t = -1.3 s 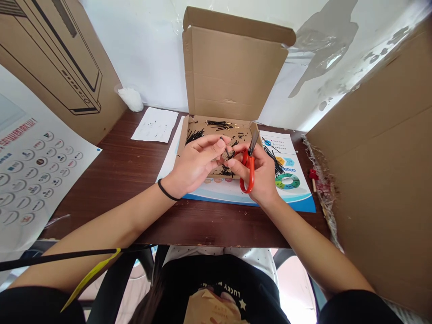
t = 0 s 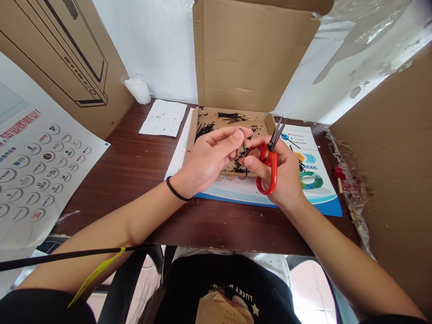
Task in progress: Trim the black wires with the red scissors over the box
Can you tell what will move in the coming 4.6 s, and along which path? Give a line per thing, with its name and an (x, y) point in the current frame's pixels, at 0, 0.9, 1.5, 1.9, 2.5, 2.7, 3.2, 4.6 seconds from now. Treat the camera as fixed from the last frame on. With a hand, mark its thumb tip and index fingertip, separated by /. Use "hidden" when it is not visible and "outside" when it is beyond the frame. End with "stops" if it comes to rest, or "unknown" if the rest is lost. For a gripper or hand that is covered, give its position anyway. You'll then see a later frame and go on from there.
red-handled scissors: (271, 157) (268, 156) (269, 157) (281, 148) (276, 148) (270, 144) (260, 148) (260, 151)
short black wire: (244, 147) (245, 147) (245, 145) (251, 143) (247, 144) (239, 139) (238, 137) (237, 142)
left hand: (246, 131)/(247, 136) (251, 135)/(249, 139) (250, 135)/(251, 135) (257, 143)/(257, 142) (239, 143)/(240, 148) (234, 139)/(238, 140) (238, 136)/(238, 137) (238, 137)/(236, 147)
right hand: (243, 162)/(248, 147) (241, 166)/(247, 151) (243, 166)/(248, 148) (254, 148)/(263, 134) (254, 145)/(261, 134) (265, 143)/(260, 134) (267, 145)/(257, 135) (269, 145)/(256, 140)

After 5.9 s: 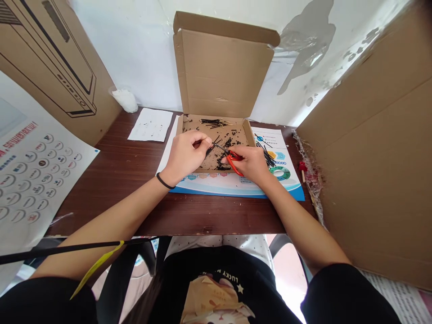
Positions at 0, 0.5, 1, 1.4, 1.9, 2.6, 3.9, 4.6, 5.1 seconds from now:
red-handled scissors: (230, 156) (237, 150) (238, 151) (244, 142) (242, 146) (243, 146) (234, 152) (248, 144) (247, 144)
short black wire: (213, 144) (220, 149) (222, 152) (218, 144) (224, 147) (226, 150) stops
left hand: (207, 142)/(211, 149) (215, 148)/(214, 156) (218, 154)/(219, 162) (216, 143)/(215, 151) (222, 151)/(222, 154) (223, 153)/(223, 162) (222, 153)/(216, 163) (222, 149)/(225, 159) (223, 154)/(224, 161)
right hand: (223, 157)/(229, 161) (222, 154)/(226, 144) (221, 155)/(228, 150) (238, 141)/(242, 140) (223, 148)/(233, 146) (227, 148)/(236, 144) (226, 151)/(228, 149) (230, 146)/(239, 142) (229, 142)/(238, 143)

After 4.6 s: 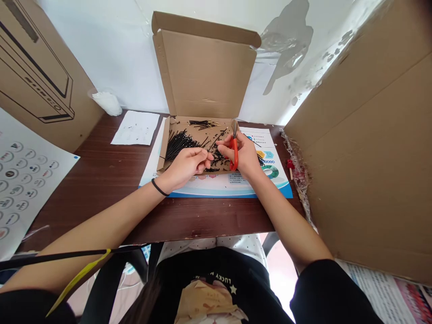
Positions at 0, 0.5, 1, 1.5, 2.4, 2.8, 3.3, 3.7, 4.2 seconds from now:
red-handled scissors: (234, 146) (233, 146) (224, 151) (224, 155) (223, 155) (223, 155) (223, 157) (222, 157) (221, 160)
short black wire: (213, 155) (212, 155) (203, 150) (202, 152) stops
left hand: (209, 152)/(212, 161) (210, 157)/(211, 164) (198, 151)/(195, 164) (196, 152)/(193, 163) (196, 154)/(194, 164) (198, 155)/(193, 163) (200, 158)/(193, 164) (200, 156)/(194, 163) (198, 154)/(194, 165)
right hand: (217, 148)/(226, 143) (214, 144)/(224, 145) (220, 151)/(219, 144) (220, 153)/(219, 150) (221, 152)/(218, 151) (222, 151)/(221, 152) (215, 157)/(224, 155) (213, 158)/(225, 158) (211, 158)/(230, 162)

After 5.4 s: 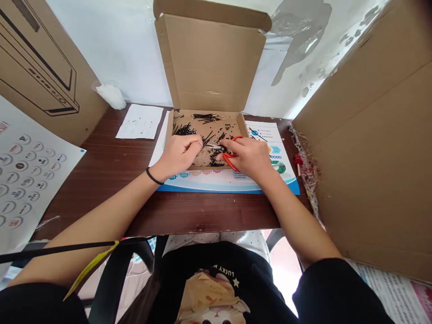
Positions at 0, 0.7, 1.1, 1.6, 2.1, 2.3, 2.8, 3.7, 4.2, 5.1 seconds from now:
red-handled scissors: (227, 151) (227, 152) (227, 153) (226, 155) (226, 152) (227, 151) (234, 145) (240, 143) (230, 147) (238, 144)
short black wire: (204, 144) (206, 147) (206, 148) (207, 148) (212, 153) (214, 153) (206, 145) (212, 91) hidden hidden
left hand: (197, 145)/(193, 157) (200, 148)/(195, 159) (200, 149)/(195, 158) (201, 149)/(196, 160) (209, 156)/(204, 161) (211, 157)/(205, 160) (204, 147)/(204, 149) (206, 95)/(207, 97) (200, 134)/(193, 136) (217, 151)/(213, 155)
right hand: (218, 153)/(222, 144) (217, 153)/(224, 149) (217, 154)/(226, 150) (215, 154)/(226, 157) (215, 151)/(215, 142) (215, 157)/(214, 150) (221, 144)/(223, 138) (224, 135)/(229, 134) (217, 146)/(219, 143) (219, 140)/(224, 136)

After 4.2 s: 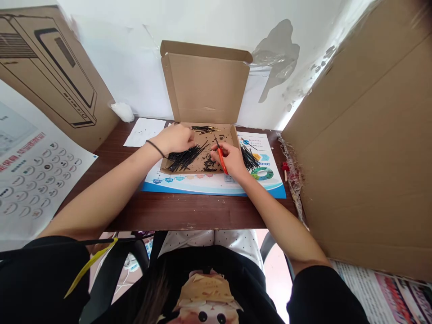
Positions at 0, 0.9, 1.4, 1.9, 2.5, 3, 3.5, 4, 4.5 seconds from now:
left hand: (196, 143)/(190, 145) (209, 158)/(206, 162) (204, 148)/(206, 150) (205, 148)/(202, 151) stops

